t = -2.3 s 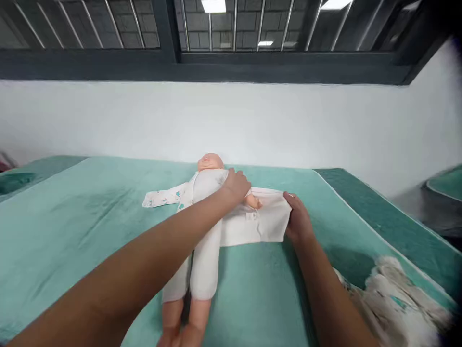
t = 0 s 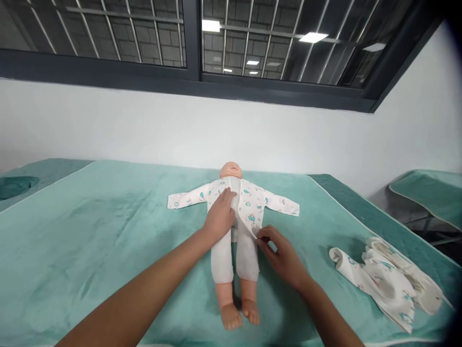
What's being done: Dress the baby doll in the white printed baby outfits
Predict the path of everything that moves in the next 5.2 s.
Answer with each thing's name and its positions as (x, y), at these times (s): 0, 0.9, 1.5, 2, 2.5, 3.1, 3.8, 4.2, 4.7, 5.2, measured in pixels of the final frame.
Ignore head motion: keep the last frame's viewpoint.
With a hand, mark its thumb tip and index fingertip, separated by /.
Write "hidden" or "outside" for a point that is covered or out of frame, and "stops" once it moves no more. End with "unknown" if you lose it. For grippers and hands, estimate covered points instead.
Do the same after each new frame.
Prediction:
white printed baby shirt: (242, 202) (234, 204) (239, 268) stops
white printed baby pants: (390, 280) (390, 280) (390, 280) (390, 280) (390, 280) (380, 280) hidden hidden hidden hidden
left hand: (228, 209)/(237, 195) (205, 210)/(207, 206) (215, 211)/(212, 205) (221, 197)/(217, 188) (215, 205)/(215, 198) (247, 277)/(249, 256) unknown
right hand: (260, 239)/(258, 242) (231, 186)/(231, 182) (266, 224)/(263, 217) (262, 203)/(255, 195) (259, 219)/(259, 209) (373, 255)/(378, 260) unknown

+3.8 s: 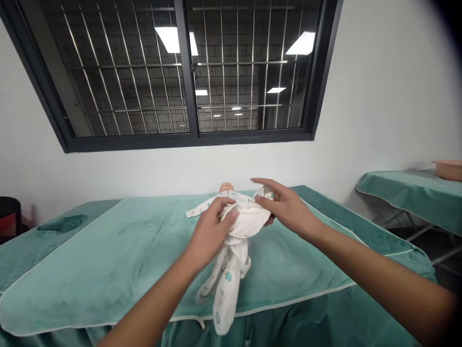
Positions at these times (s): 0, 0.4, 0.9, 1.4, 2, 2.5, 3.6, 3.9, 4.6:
white printed baby pants: (235, 246) (220, 234) (253, 270) (230, 247) (229, 262) (224, 261) (239, 258) (243, 242) (236, 218)
left hand: (235, 211)/(235, 205) (199, 189)/(206, 181) (252, 221)/(251, 220) (245, 241)/(241, 246) (235, 236)/(241, 238) (227, 219)/(236, 216) (247, 232)/(246, 238) (241, 229)/(245, 224) (230, 208)/(228, 208)
right hand: (256, 199)/(251, 185) (255, 220)/(259, 220) (247, 197)/(254, 208) (244, 191)/(237, 202) (236, 205)/(229, 215) (243, 200)/(230, 208) (253, 238)/(249, 235) (256, 225)/(253, 224) (244, 211)/(243, 205)

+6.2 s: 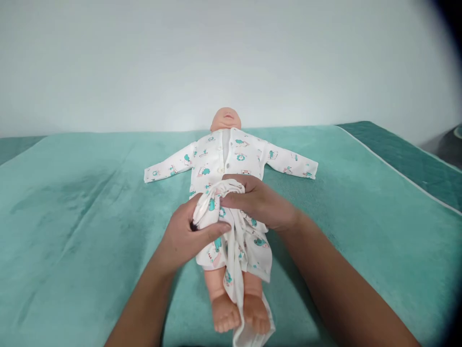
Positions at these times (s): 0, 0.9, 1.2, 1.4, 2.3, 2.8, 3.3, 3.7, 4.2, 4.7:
white printed baby pants: (234, 236) (229, 229) (223, 237) (230, 228) (226, 278) (220, 310) (221, 305) (223, 290) (213, 257) (217, 251)
left hand: (228, 226)/(220, 209) (210, 211)/(217, 204) (198, 199)/(206, 196) (213, 216)/(212, 210) (214, 262)/(211, 237) unknown
right hand: (219, 203)/(219, 202) (217, 195)/(215, 196) (221, 262)/(213, 229) (221, 219)/(226, 202) (223, 243)/(224, 239) (230, 267)/(228, 255) (225, 260)/(237, 254) (219, 264)/(236, 252) (220, 251)/(229, 244) (225, 225)/(233, 224)

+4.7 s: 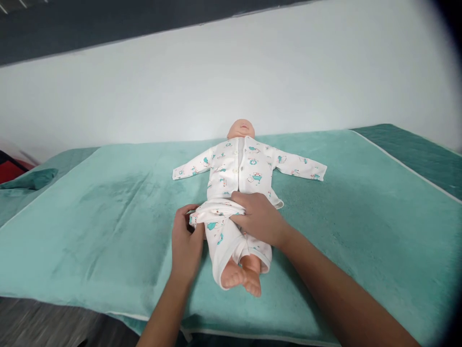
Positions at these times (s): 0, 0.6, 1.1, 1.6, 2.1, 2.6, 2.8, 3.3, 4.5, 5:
baby doll: (239, 197) (237, 194) (237, 194) (237, 194) (237, 194) (237, 194) (237, 194) (237, 194) (237, 194) (232, 183)
white printed baby shirt: (240, 169) (240, 169) (240, 169) (239, 167) (238, 163) (238, 173) (239, 173) (233, 161) stops
white printed baby pants: (229, 236) (228, 236) (234, 239) (235, 241) (235, 241) (235, 241) (235, 241) (230, 241) (234, 230) (230, 217)
left hand: (201, 219)/(195, 209) (205, 236)/(210, 242) (198, 200)/(198, 197) (233, 200)/(227, 189) (216, 193)/(224, 181) (179, 187)/(180, 189) (185, 196)/(184, 189) (202, 217)/(208, 210) (210, 185)/(210, 189) (210, 169)/(212, 177)
right hand: (235, 214)/(242, 213) (234, 221)/(243, 219) (247, 192)/(251, 191) (246, 192)/(251, 189) (253, 190)/(249, 184) (325, 183)/(327, 198) (309, 199)/(309, 205) (263, 227)/(268, 220) (270, 200)/(271, 203) (261, 170)/(265, 175)

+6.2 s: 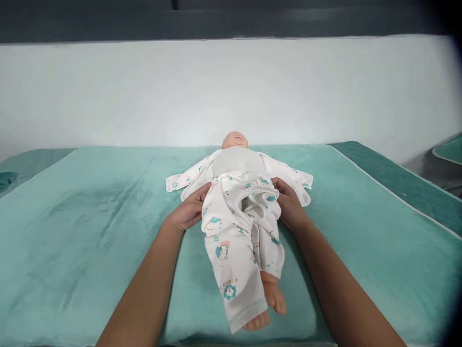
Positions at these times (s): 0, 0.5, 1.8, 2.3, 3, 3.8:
baby doll: (240, 194) (240, 193) (238, 192) (239, 192) (237, 185) (237, 184)
white printed baby pants: (241, 231) (241, 229) (240, 229) (239, 232) (240, 220) (239, 221)
left hand: (218, 207)/(221, 186) (222, 206)/(225, 187) (214, 183)/(214, 178) (224, 183)/(218, 185) (224, 161)/(223, 162) (218, 167)/(222, 161)
right hand: (264, 190)/(268, 189) (261, 192)/(262, 184) (267, 179)/(267, 173) (258, 179)/(262, 181) (246, 158)/(247, 163) (250, 158)/(249, 156)

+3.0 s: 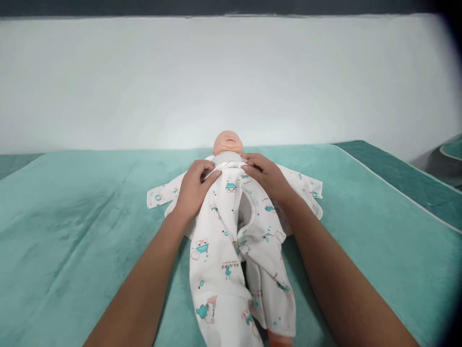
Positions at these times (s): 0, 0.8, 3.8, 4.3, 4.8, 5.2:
left hand: (217, 173)/(215, 173) (209, 179)/(215, 172) unknown
right hand: (244, 169)/(246, 174) (250, 167)/(247, 164) (256, 180)/(257, 186) unknown

